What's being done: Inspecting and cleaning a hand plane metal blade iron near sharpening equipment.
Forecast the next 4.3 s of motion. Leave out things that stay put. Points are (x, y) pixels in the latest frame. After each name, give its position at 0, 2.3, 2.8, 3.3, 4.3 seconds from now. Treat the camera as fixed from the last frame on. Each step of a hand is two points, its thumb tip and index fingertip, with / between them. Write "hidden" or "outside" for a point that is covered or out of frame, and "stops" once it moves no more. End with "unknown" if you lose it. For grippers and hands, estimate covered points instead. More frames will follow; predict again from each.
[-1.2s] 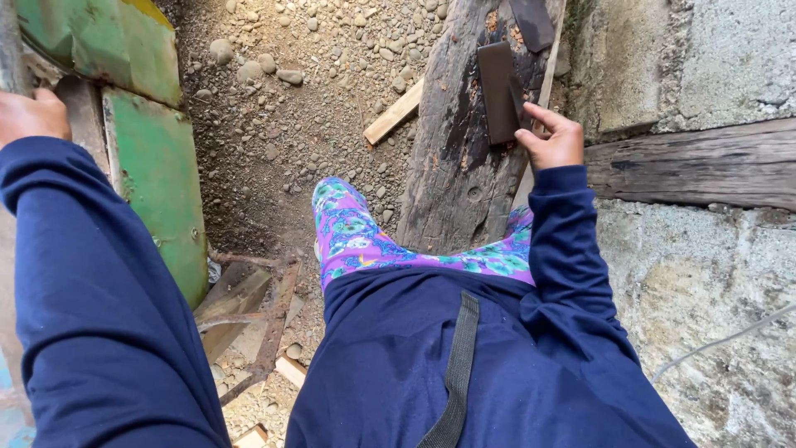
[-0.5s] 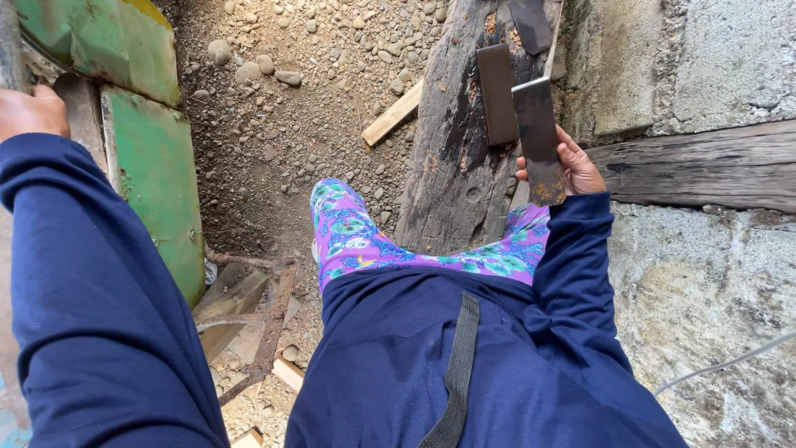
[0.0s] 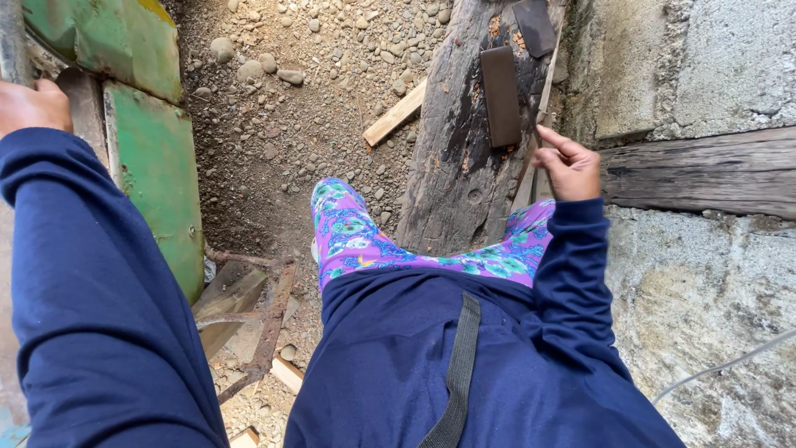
dark metal hand plane blade: (536, 154) (500, 138) (499, 141) (513, 134) (518, 130)
left hand: (33, 88)/(21, 91) (33, 79)/(31, 95) (35, 83)/(37, 93) (39, 88)/(32, 88) (40, 84)/(28, 93)
right hand: (538, 153)/(536, 130) (492, 170)/(491, 145) (494, 177)/(491, 153) (505, 163)/(504, 140) (508, 159)/(507, 135)

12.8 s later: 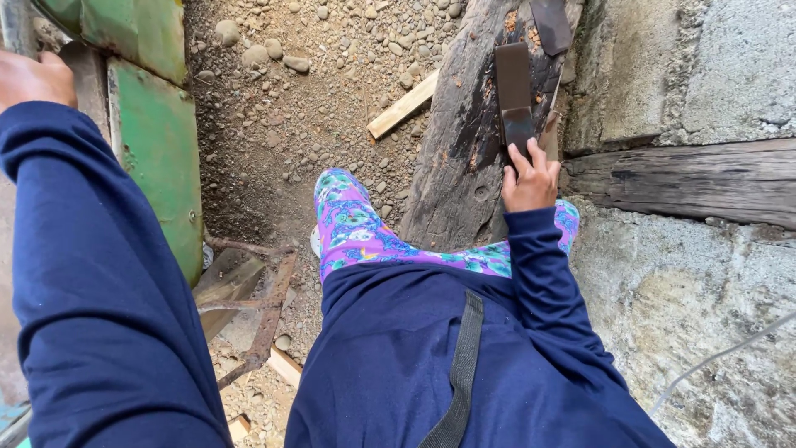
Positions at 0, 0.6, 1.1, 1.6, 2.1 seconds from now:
dark metal hand plane blade: (521, 138) (525, 139) (521, 154) stops
right hand: (510, 168)/(512, 144) (534, 138)/(537, 115) (538, 157)/(529, 140) (513, 165)/(537, 133) (507, 168)/(538, 134)

